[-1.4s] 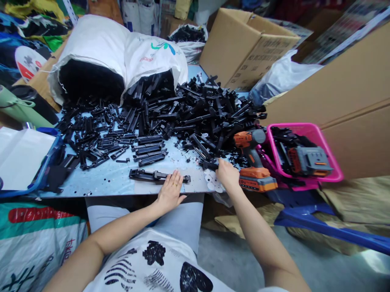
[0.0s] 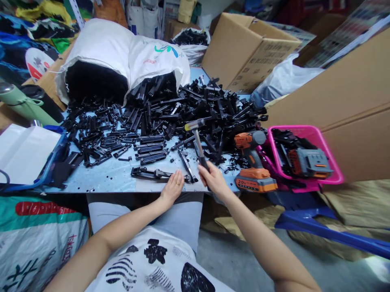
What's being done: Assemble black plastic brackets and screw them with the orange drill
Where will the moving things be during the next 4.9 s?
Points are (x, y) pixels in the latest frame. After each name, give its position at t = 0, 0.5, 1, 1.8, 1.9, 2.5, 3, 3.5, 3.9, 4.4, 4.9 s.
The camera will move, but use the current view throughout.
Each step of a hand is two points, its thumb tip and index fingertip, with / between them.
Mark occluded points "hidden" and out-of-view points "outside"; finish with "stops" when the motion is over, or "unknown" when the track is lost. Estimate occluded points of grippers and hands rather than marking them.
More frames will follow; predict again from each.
small hammer with black handle: (200, 150) (175, 196) (210, 170) stops
black plastic folding bracket: (160, 174) (159, 176) (164, 176) (158, 180) (158, 180) (154, 181) (154, 181) (148, 179) (149, 179) (148, 179) (154, 180)
left hand: (179, 185)/(184, 176) (179, 184)/(183, 177) (164, 177)/(158, 168) (157, 183)/(154, 173) (157, 183)/(154, 172) (131, 155)/(129, 154) (129, 171)/(127, 167) (128, 175)/(128, 170) (126, 176)/(126, 171) (131, 177)/(133, 173) (144, 186)/(147, 176)
right hand: (198, 167)/(202, 173) (186, 208)/(188, 213) (207, 178)/(210, 174) (167, 181)/(169, 176) (167, 182)/(169, 177) (195, 165)/(194, 166) (179, 164)/(176, 162) (160, 172)/(158, 169) (150, 166)/(152, 165) (159, 169)/(160, 168) (160, 184)/(163, 174)

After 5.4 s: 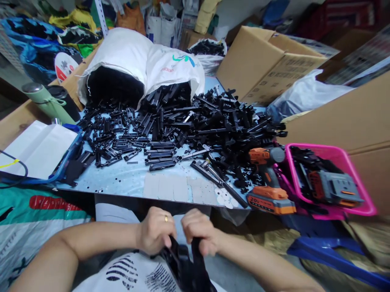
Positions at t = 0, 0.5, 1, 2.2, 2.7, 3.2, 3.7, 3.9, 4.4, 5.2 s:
black plastic folding bracket: (186, 260) (167, 183) (159, 174) stops
black plastic folding bracket: hidden hidden hidden (185, 192) (172, 186) (174, 186) (174, 180) (172, 181) (171, 182) (164, 183)
left hand: (164, 246)/(171, 239) (169, 190)/(172, 182) (140, 155)/(139, 149) (145, 171)/(149, 163) (164, 185)/(167, 175) (162, 182)/(167, 171) (165, 184)/(169, 174) (165, 183)/(168, 170) (164, 180)/(169, 170) (160, 183)/(164, 179)
right hand: (208, 256)/(190, 239) (181, 148)/(178, 143) (144, 127)/(143, 128) (187, 197)/(191, 185) (173, 184)/(170, 171) (176, 184)/(172, 168) (173, 188)/(171, 170) (170, 188)/(172, 168) (166, 188)/(171, 170) (190, 174)/(191, 171)

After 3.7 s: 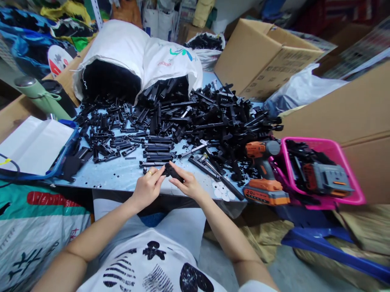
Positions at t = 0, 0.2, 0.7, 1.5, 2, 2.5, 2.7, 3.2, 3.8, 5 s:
black plastic folding bracket: (172, 172) (170, 173) (169, 174) (163, 177) (169, 189) (170, 186) (174, 187) (170, 182) (170, 182) (165, 182)
left hand: (163, 177)/(167, 166) (164, 175)/(166, 162) (162, 172)/(167, 163) (158, 177)/(163, 174) (172, 197)/(170, 179) (171, 192)/(167, 181) (175, 194)/(174, 178) (148, 129)/(147, 128) (141, 157)/(141, 154) (145, 179)/(151, 173)
right hand: (171, 181)/(169, 163) (169, 180)/(170, 161) (164, 181)/(169, 163) (188, 167)/(189, 164) (176, 193)/(180, 189) (178, 189)/(179, 186) (181, 190)/(183, 186) (185, 176)/(185, 173) (190, 149)/(189, 147) (178, 184)/(174, 177)

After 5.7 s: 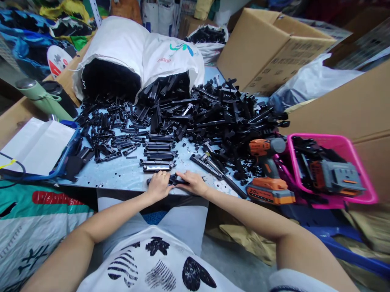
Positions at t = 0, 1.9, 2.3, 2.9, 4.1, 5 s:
orange cordless drill: (269, 169) (269, 169) (268, 172) hidden (158, 135) (154, 151)
black plastic folding bracket: (172, 180) (156, 177) (157, 181) hidden hidden hidden
left hand: (173, 185)/(169, 177) (168, 179)/(166, 165) (173, 144)/(164, 137) (175, 152)/(166, 141) (173, 172)/(162, 156) (171, 172)/(162, 158)
right hand: (179, 185)/(176, 172) (264, 156)/(289, 155) (246, 156)/(253, 157) unknown

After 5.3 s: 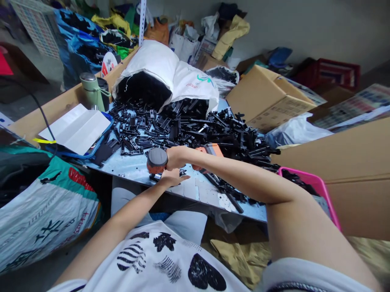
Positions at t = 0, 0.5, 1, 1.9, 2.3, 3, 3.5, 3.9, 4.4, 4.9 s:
orange cordless drill: (182, 158) hidden hidden (215, 156) (217, 166) (212, 175) (244, 182) (265, 187) stops
left hand: (189, 176)/(181, 165) (175, 185)/(175, 168) (176, 184)/(177, 168) (176, 184)/(176, 168) (176, 183)/(176, 168) (175, 183)/(176, 169) (178, 182)/(178, 168) (178, 182)/(178, 168) (176, 183)/(176, 173) (159, 180)/(168, 171)

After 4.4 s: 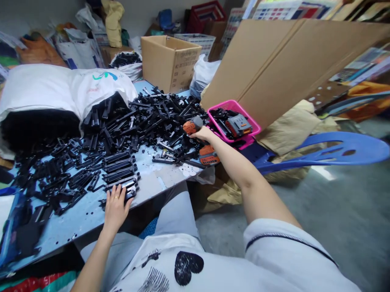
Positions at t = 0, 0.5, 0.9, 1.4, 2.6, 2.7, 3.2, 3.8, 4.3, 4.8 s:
bunch of black plastic brackets: (121, 176) (121, 176) (121, 176) (121, 176) (126, 182) (124, 189) outside hidden hidden hidden
left hand: (130, 198)/(125, 188) (108, 212)/(109, 198) (106, 217)/(105, 201) (112, 215)/(110, 206) unknown
right hand: (189, 137)/(193, 132) (147, 156)/(146, 150) (117, 158)/(116, 160) (116, 156)/(113, 155) (124, 188)/(117, 178) (126, 193)/(119, 180) outside outside (91, 177)/(89, 175) (88, 149)/(86, 151)

